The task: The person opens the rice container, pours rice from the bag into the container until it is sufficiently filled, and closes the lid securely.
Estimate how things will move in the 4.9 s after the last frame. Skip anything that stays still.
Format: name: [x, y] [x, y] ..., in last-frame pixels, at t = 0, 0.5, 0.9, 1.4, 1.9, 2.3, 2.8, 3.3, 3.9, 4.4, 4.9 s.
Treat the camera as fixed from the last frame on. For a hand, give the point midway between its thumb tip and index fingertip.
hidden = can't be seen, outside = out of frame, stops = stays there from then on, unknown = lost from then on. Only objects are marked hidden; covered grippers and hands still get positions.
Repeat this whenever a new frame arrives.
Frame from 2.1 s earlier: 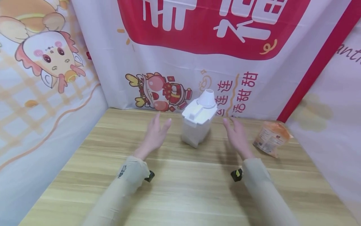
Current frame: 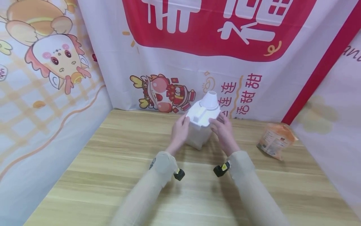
white plastic rice container with spout lid: [202, 121] [201, 123] [202, 125] [202, 131] [200, 137] [199, 141] stops
left hand: [185, 114] [186, 120] [189, 124] [189, 131] [187, 140] [186, 145] [185, 146] [185, 146] [175, 140] [177, 133] [178, 133]
right hand: [211, 115] [210, 116] [209, 120] [207, 125] [204, 132] [205, 138] [205, 138] [206, 137] [213, 134] [208, 137] [205, 139]

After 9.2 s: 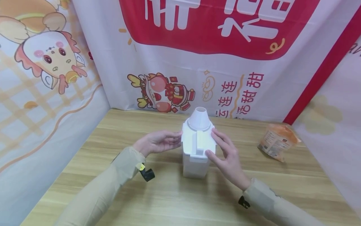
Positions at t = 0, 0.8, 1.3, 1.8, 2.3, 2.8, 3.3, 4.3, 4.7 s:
left hand: [180, 132] [179, 133] [179, 132] [178, 132] [187, 131] [192, 147] stops
right hand: [206, 142] [206, 142] [206, 142] [206, 141] [208, 140] [222, 139] [218, 142] [213, 143] [212, 142]

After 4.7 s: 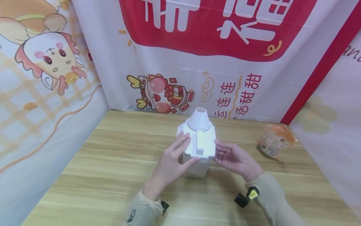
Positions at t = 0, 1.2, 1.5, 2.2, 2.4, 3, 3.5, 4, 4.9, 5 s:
right hand: [212, 142] [211, 142] [211, 142] [214, 143] [213, 142] [215, 143] [214, 141] [215, 143] [212, 115] [211, 114]

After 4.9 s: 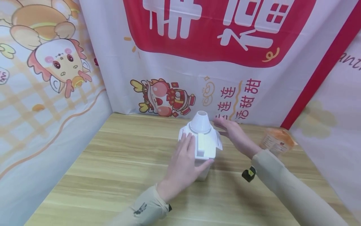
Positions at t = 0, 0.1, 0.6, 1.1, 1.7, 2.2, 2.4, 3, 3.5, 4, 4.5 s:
left hand: [200, 146] [201, 147] [201, 148] [196, 147] [187, 145] [187, 146] [187, 146] [182, 142] [180, 144] [176, 140] [176, 137]
right hand: [212, 118] [212, 117] [210, 119] [214, 124] [213, 131] [213, 133] [213, 133] [216, 133] [209, 129] [204, 132] [208, 138]

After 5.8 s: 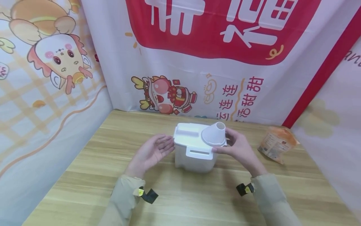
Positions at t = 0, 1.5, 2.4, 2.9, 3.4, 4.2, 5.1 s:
left hand: [164, 135] [166, 135] [167, 134] [168, 132] [172, 134] [172, 134] [170, 132]

